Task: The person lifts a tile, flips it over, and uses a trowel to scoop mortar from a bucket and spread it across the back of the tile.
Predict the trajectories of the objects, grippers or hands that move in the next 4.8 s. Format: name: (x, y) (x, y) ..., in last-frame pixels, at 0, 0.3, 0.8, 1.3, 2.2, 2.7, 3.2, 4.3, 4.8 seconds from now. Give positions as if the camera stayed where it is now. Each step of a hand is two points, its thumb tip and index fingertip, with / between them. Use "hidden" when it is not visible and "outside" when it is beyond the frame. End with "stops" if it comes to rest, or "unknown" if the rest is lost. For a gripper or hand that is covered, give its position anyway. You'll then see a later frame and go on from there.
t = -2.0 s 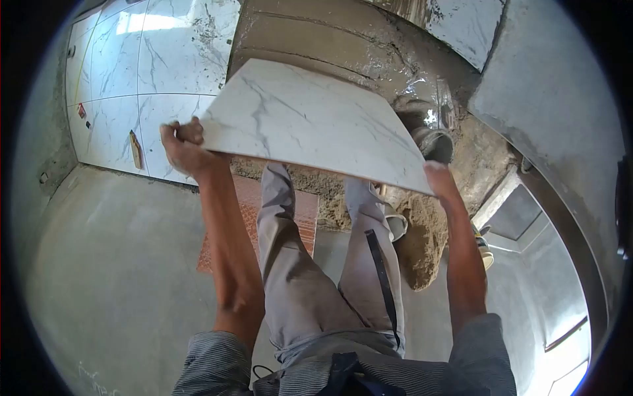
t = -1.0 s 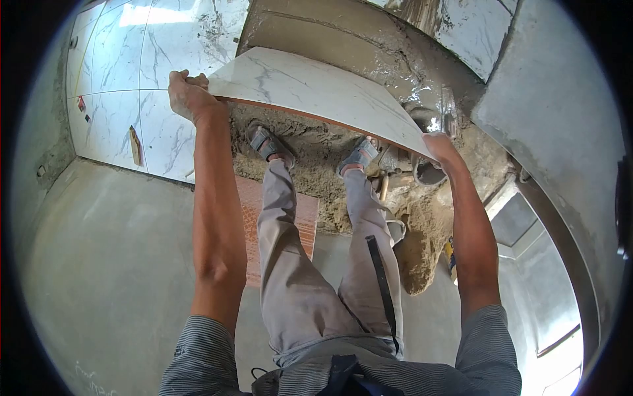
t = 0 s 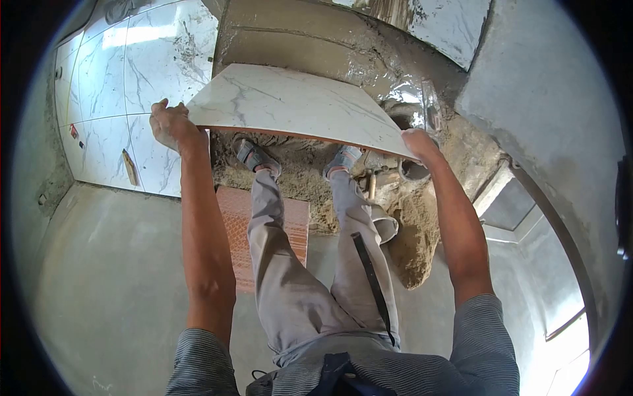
large white marble-pattern tile: (297, 103) (325, 105) (325, 107) (343, 117) (350, 150) (318, 94) (297, 57) (318, 43) (313, 44)
left hand: (160, 103)/(166, 96) (196, 93)/(201, 88) (198, 93)/(201, 89) (228, 101)/(231, 99) (256, 170)/(241, 164) (192, 104)/(171, 102) (184, 57)/(165, 53) (195, 33)/(193, 27) (189, 42)/(186, 37)
right hand: (402, 130)/(404, 135) (420, 136)/(422, 140) (421, 134)/(423, 138) (434, 143)/(437, 149) (445, 178)/(441, 179) (429, 129)/(430, 133) (417, 98)/(420, 103) (440, 77)/(439, 84) (433, 79)/(433, 88)

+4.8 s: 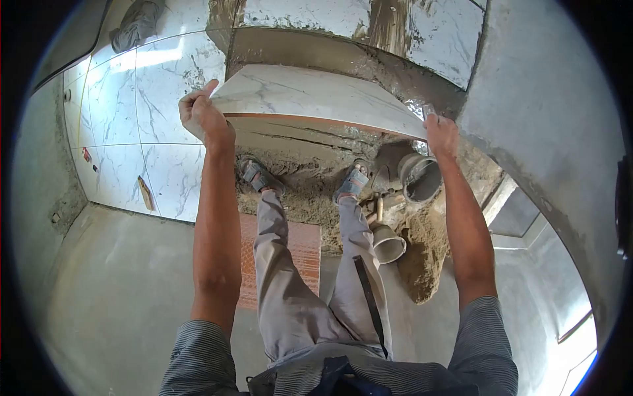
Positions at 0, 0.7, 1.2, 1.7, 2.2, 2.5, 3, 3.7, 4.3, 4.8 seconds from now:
large white marble-pattern tile: (318, 95) (314, 90) (316, 90) (314, 92) (311, 90) (313, 87) (313, 85) (310, 85) (318, 79) (326, 87)
left hand: (205, 96)/(201, 91) (201, 91)/(197, 86) (201, 92)/(198, 87) (201, 93)/(197, 89) (199, 87)/(197, 83) (199, 88)/(197, 83) (197, 79)/(197, 76) (200, 77)/(199, 75) (200, 62)/(199, 58) (196, 65)/(196, 60)
right hand: (430, 115)/(430, 122) (428, 111)/(428, 119) (430, 111)/(429, 121) (428, 110)/(429, 119) (428, 104)/(428, 113) (425, 109)/(426, 117) (426, 104)/(428, 113) (429, 98)/(431, 110) (432, 86)/(428, 102) (432, 91)/(428, 105)

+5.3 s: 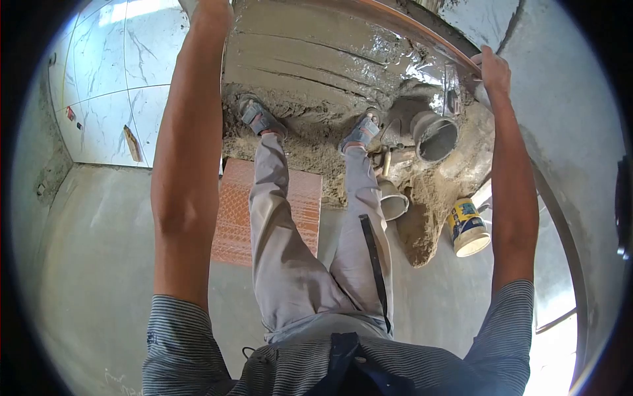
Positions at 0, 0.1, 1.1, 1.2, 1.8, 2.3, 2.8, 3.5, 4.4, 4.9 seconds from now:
large white marble-pattern tile: (381, 12) (380, 15) (368, 7) (367, 9) (381, 35) (367, 60) (372, 30) outside outside outside
left hand: outside outside outside outside outside (244, 48)/(227, 43) (216, 23)/(186, 22) outside outside unknown
right hand: (483, 45)/(474, 57) (482, 49)/(473, 61) (490, 55)/(478, 67) (488, 54)/(477, 67) (475, 82)/(471, 88) (449, 115)/(451, 125) (467, 91)/(467, 102) (457, 54)/(461, 65) (487, 23)/(479, 35) (502, 8)/(490, 24)

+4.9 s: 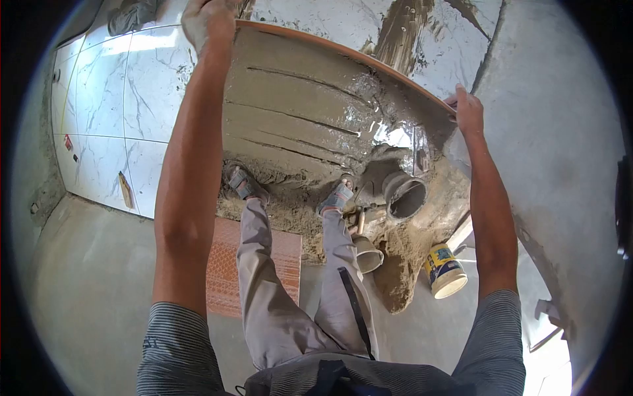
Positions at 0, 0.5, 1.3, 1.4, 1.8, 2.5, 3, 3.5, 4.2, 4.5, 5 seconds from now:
large white marble-pattern tile: (351, 52) (346, 50) (353, 59) (355, 57) (349, 58) (351, 59) (346, 58) (341, 63) (343, 63) (351, 65) (344, 63)
left hand: (219, 4)/outside (213, 6)/outside (217, 9)/(226, 4) (219, 5)/outside (213, 14)/(220, 10) (214, 10)/(221, 6) (214, 12)/(221, 7) (212, 23)/(219, 19) (210, 22)/(220, 15) (217, 19)/(222, 11) (218, 19)/(222, 17)
right hand: (460, 83)/(448, 100) (457, 82)/(447, 98) (458, 86)/(448, 100) (459, 86)/(449, 100) (454, 89)/(443, 103) (456, 86)/(447, 100) (456, 88)/(447, 102) (450, 98)/(441, 111) (449, 98)/(442, 107) (456, 100)/(447, 109) (455, 98)/(446, 108)

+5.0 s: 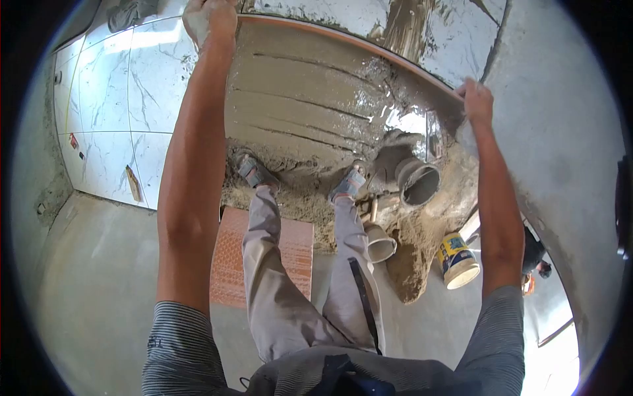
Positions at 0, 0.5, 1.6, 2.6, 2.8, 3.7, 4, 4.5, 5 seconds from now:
large white marble-pattern tile: (354, 41) (355, 31) (356, 39) (350, 55) (353, 39) (379, 50) (393, 64) (402, 81) (398, 118)
left hand: (220, 1)/outside outside outside (207, 16)/(215, 11) outside outside outside (306, 20)/(314, 8) (365, 176)/(372, 155)
right hand: (470, 78)/(460, 89) (469, 65)/(461, 78) (461, 65)/(459, 78) (448, 90)/(444, 97) (456, 73)/(454, 83) (474, 83)/(465, 91) (482, 94)/(474, 101) (485, 112)/(474, 117) (455, 126)/(457, 131)

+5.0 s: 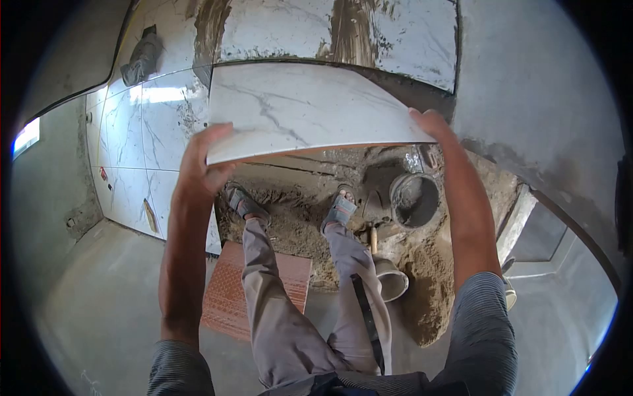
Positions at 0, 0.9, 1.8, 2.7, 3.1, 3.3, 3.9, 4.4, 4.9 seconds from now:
large white marble-pattern tile: (302, 104) (284, 279) (230, 261) (241, 250) (245, 247) (242, 247) (246, 245) (249, 243) (254, 243)
left hand: (234, 153)/(226, 128) (224, 332)/(228, 309) (175, 274)/(182, 268) (183, 250)/(188, 250) (181, 247)/(187, 246) (179, 245)/(186, 243) (176, 250)/(177, 241) (175, 242)/(174, 238) (175, 241)/(173, 237)
right hand: (412, 107)/(425, 116) (402, 267)/(414, 269) (323, 265)/(339, 266) (321, 260)/(338, 265) (322, 261)/(336, 264) (316, 262)/(332, 265) (319, 258)/(334, 260) (320, 255)/(334, 254) (323, 252)/(333, 246)

